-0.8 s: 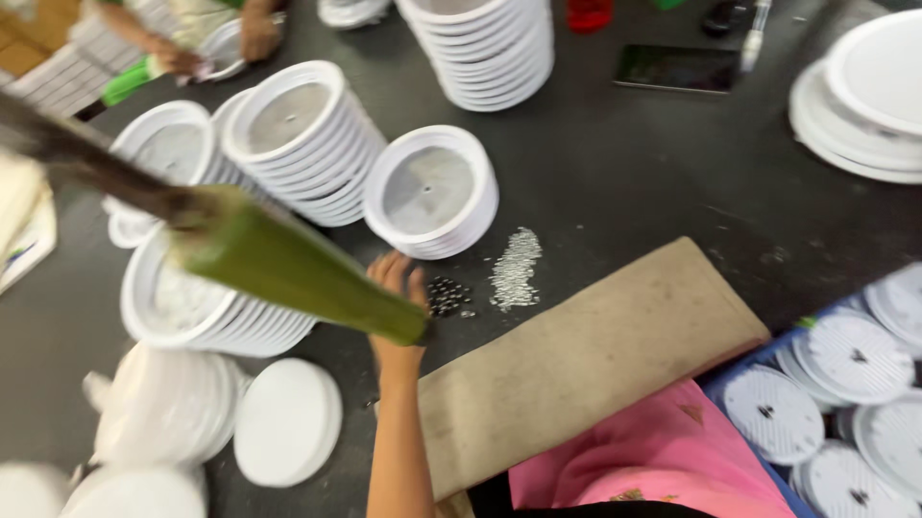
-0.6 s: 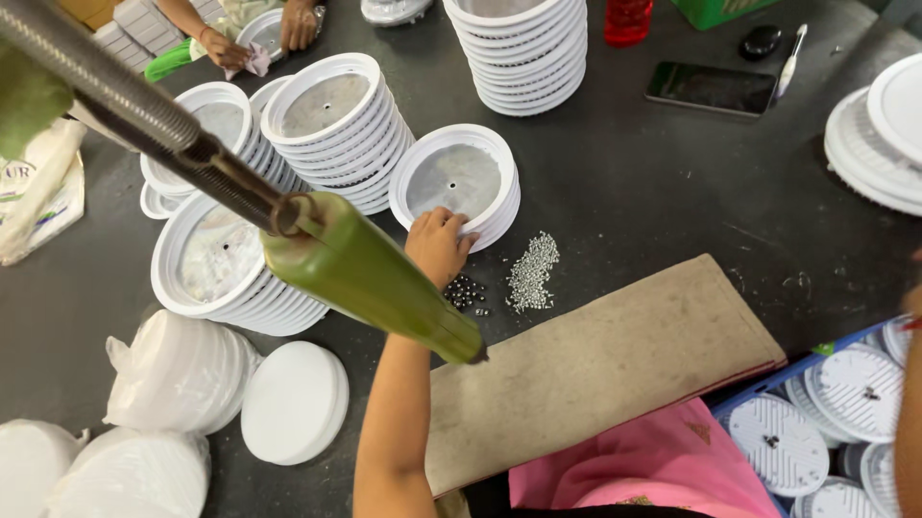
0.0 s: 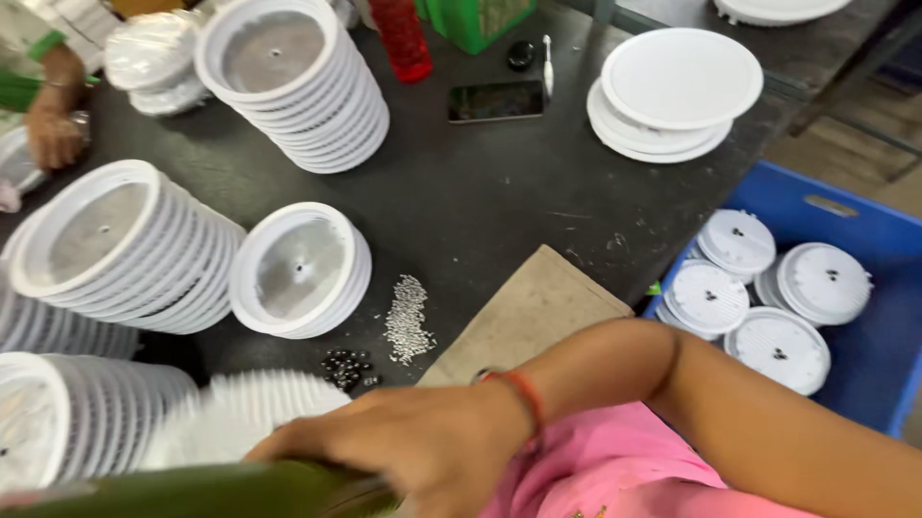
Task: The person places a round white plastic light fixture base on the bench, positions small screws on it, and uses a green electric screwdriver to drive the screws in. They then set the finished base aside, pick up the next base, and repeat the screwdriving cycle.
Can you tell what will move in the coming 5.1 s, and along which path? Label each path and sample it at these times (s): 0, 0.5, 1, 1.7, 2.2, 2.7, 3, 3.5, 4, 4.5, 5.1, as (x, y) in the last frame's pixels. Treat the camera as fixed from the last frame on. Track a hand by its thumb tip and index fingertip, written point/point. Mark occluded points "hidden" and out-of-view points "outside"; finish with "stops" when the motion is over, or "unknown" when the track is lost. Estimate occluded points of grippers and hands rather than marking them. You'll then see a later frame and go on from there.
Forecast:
green electric screwdriver: (202, 492) (330, 344) (391, 337) (408, 350) (351, 409) (364, 372) (377, 375) (365, 383) (389, 353) (386, 365) (381, 386)
round white plastic fixture base: (245, 429) (406, 485) (424, 450) (447, 436) stops
small black plastic clip: hidden hidden hidden hidden hidden (349, 434) (349, 435) (346, 451) (389, 435) (433, 418) hidden
left hand: (321, 439)/(307, 427) (581, 477)/(585, 462) (523, 462)/(443, 427) (408, 436)/(400, 423) (373, 392)/(360, 370) (350, 433)/(338, 424) (355, 434)/(345, 427) (352, 439)/(342, 426) (438, 423)/(437, 415) (434, 433)/(430, 426) (440, 426)/(433, 425)
right hand: outside/(287, 458) (369, 425)/(376, 414) (399, 389)/(400, 370) (402, 399)/(409, 389) (365, 455)/(365, 411) (373, 431)/(376, 412) (381, 424)/(390, 417) (376, 431)/(382, 421) (391, 402)/(397, 391) (387, 415)/(393, 404) (384, 429)/(391, 416)

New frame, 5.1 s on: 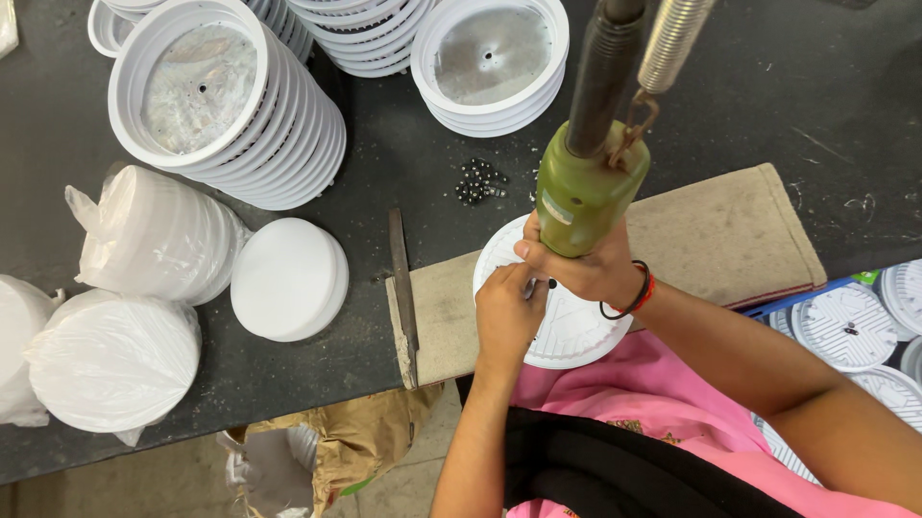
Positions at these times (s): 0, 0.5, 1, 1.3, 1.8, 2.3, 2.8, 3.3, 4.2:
green electric screwdriver: (588, 191) (594, 194) (595, 196) (599, 210) (607, 207) (644, 154) (650, 165) (624, 166) (562, 32)
round white plastic fixture base: (553, 291) (553, 291) (553, 291) (553, 291) (553, 291) (553, 291) (553, 291) (553, 291) (547, 322)
small black plastic clip: hidden hidden hidden hidden hidden (545, 273) (545, 273) (545, 273) (528, 296)
left hand: (543, 279)/(539, 275) (545, 277)/(536, 273) (546, 277)/(535, 274) (546, 278)/(535, 273) (548, 279)/(538, 271) (560, 289)/(533, 266) (561, 288)/(528, 261) (560, 289)/(518, 256) (492, 354)/(479, 324)
right hand: (524, 245)/(539, 237) (523, 248)/(534, 246) (521, 249)/(535, 247) (523, 253)/(535, 252) (528, 254)/(539, 257) (546, 233)/(563, 207) (552, 235)/(565, 204) (533, 242)/(542, 233) (629, 211)/(660, 130)

